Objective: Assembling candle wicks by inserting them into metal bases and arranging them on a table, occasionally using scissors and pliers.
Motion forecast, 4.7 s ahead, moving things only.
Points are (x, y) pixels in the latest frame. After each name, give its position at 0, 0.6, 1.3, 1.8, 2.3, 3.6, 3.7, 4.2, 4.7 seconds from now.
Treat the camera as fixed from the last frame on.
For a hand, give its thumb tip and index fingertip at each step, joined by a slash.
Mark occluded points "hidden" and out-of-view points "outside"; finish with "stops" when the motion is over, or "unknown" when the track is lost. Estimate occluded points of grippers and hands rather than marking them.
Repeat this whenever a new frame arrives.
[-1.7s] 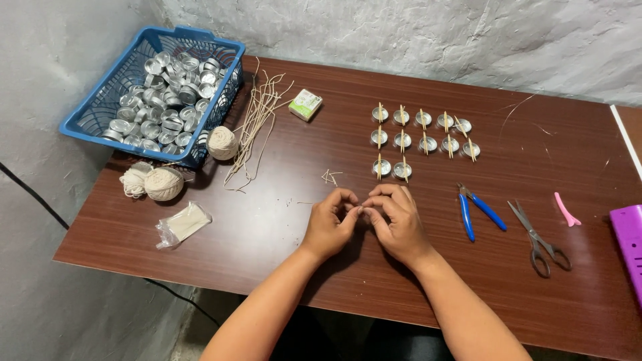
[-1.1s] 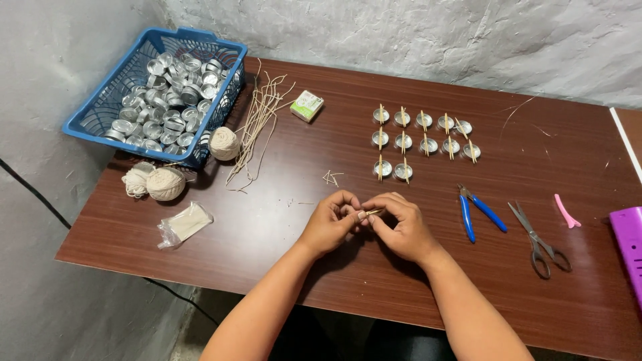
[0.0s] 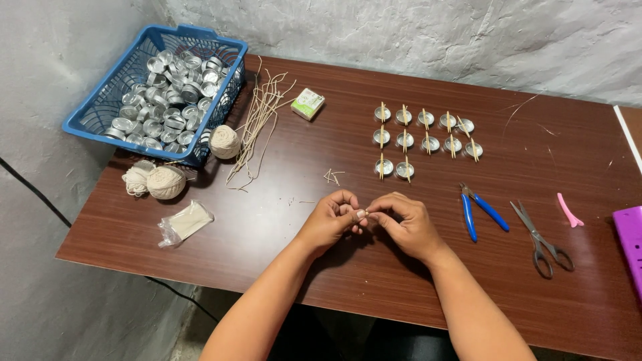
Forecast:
right hand: (371, 212)/(368, 210) (370, 215)/(369, 205) (374, 209)/(370, 212) (376, 204)/(373, 199) (370, 205)/(366, 202) (380, 197)/(375, 196) (379, 197)/(375, 197) (374, 203)/(371, 203) (370, 207)/(369, 209)

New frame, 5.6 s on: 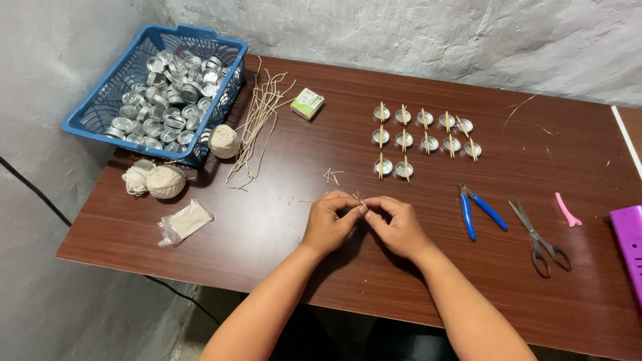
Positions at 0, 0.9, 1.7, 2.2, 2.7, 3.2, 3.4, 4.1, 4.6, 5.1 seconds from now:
pair of toothpicks with wick: (361, 204) (378, 183) (367, 187) (368, 186) (369, 189) (365, 198) (357, 207) (349, 216) stops
metal tealight cup: hidden hidden hidden (146, 91) (139, 88) (318, 190) (344, 208) stops
left hand: (364, 209)/(364, 207) (324, 175)/(324, 166) (165, 121)/(169, 122) (141, 86)/(146, 91) (133, 86)/(140, 93) (320, 198)/(314, 173) (346, 219)/(340, 194) (350, 230)/(343, 205) (348, 229)/(342, 204) (347, 227)/(338, 204)
right hand: (368, 212)/(361, 203) (377, 199)/(374, 202) (370, 201)/(368, 204) (370, 198)/(369, 201) (372, 201)/(369, 202) (366, 213)/(363, 218) (361, 222)/(357, 225) (359, 230)/(356, 237) (354, 234)/(352, 241) (352, 233)/(355, 238)

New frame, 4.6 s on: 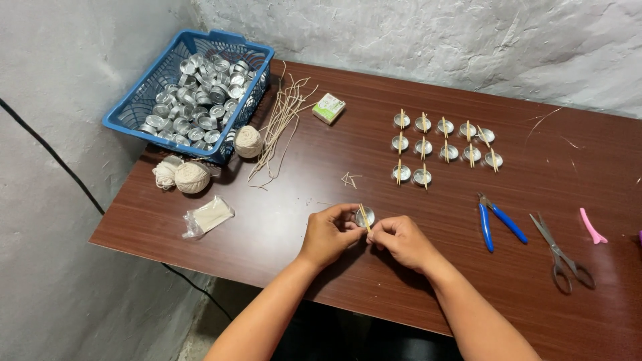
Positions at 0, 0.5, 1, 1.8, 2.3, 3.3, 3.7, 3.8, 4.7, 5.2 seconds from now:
pair of toothpicks with wick: (365, 219) (363, 219) (365, 219) (435, 185) (448, 181) stops
metal tealight cup: (364, 217) (363, 215) (366, 218) (438, 186) (450, 181) stops
left hand: (364, 231)/(360, 207) (363, 229)/(355, 206) (364, 231)/(360, 210) (367, 237)/(364, 214) (370, 239)/(366, 217) (379, 252)/(379, 231) (393, 274)/(395, 235) (393, 274)/(394, 234) (402, 287)/(406, 242) (404, 289)/(406, 248)
right hand: (371, 236)/(368, 243) (369, 235)/(371, 240) (364, 229)/(370, 208) (430, 190)/(444, 183) (443, 183)/(457, 181) (427, 249)/(415, 230) (422, 273)/(419, 247) (435, 271)/(439, 245) (431, 270)/(437, 244) (424, 271)/(423, 245)

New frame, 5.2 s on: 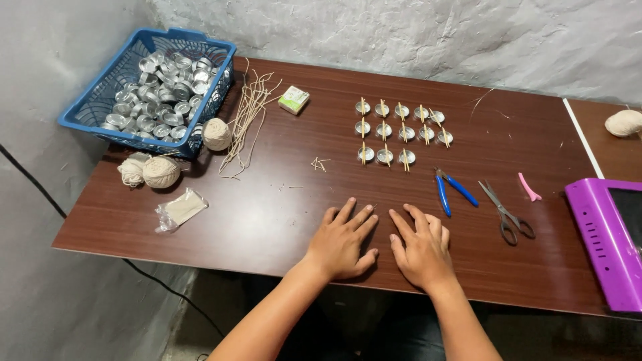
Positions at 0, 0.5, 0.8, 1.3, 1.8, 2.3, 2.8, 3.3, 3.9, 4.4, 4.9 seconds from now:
toothpick pack with green label: (294, 99) (294, 99) (294, 99) (294, 99) (294, 99) (297, 97) (312, 91) (365, 246) (362, 249) stops
left hand: (376, 253)/(375, 217) (374, 255)/(374, 214) (365, 240)/(358, 206) (368, 240)/(362, 213) (366, 226)/(358, 208) (304, 106)/(289, 92) (310, 91)/(303, 87) (362, 230)/(365, 235) (359, 243)/(361, 240) (361, 243)/(357, 230) (366, 253)/(364, 238)
right hand: (393, 238)/(391, 216) (392, 237)/(399, 210) (392, 238)/(398, 213) (391, 239)/(392, 215) (391, 239)/(393, 214) (391, 237)/(395, 214) (393, 236)/(398, 211) (374, 254)/(374, 225) (369, 253)/(374, 228) (373, 249)/(369, 240) (377, 248)/(375, 247)

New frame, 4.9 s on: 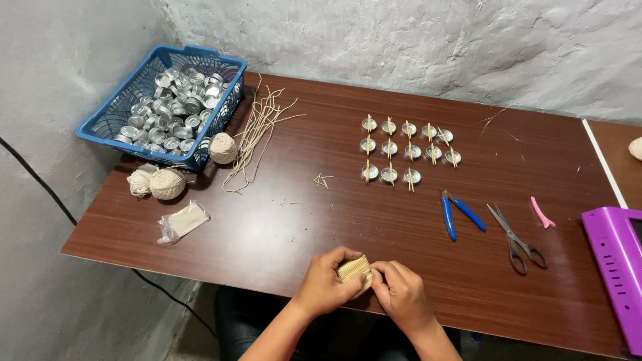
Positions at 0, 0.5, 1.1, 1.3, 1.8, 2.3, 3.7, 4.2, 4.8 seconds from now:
toothpick pack with green label: (355, 275) (352, 276) (352, 275) (352, 276) (354, 273) (355, 274) (346, 267) stops
black-handled scissors: (514, 239) (514, 239) (514, 239) (514, 239) (514, 239) (514, 239) (524, 257) (518, 263) (498, 277)
right hand: (375, 271)/(372, 270) (369, 278)/(364, 268) (370, 276)/(367, 267) (369, 277)/(365, 267) (373, 275)/(375, 280) (377, 276)/(381, 282) (525, 278)/(536, 253) (524, 288)/(523, 256) (506, 307)/(499, 271)

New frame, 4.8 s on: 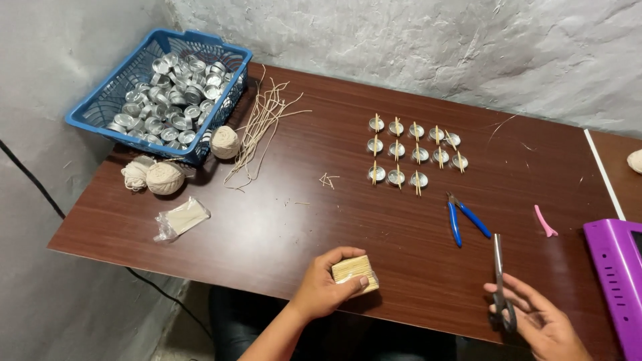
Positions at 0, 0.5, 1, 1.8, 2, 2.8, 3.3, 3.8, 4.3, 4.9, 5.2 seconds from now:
black-handled scissors: (500, 286) (402, 315) (396, 317) (396, 319) (398, 318) (390, 319) (389, 321) (386, 321) (393, 325) (509, 279) (517, 275)
left hand: (365, 281)/(364, 258) (365, 279)/(362, 256) (366, 280)/(363, 258) (364, 280)/(361, 258) (364, 282)/(363, 260) (364, 286)/(364, 267) (360, 288)/(365, 271) (360, 288)/(363, 271) (362, 293)/(366, 274) (367, 294)/(369, 266) (366, 293)/(368, 265)
right hand: (507, 316)/(501, 280) (415, 345)/(395, 308) (405, 347)/(388, 319) (405, 347)/(392, 324) (419, 349)/(394, 325) (405, 353)/(385, 320) (402, 353)/(387, 322) (399, 353)/(380, 322) (399, 353)/(386, 336) (484, 293)/(513, 305) (498, 286)/(536, 302)

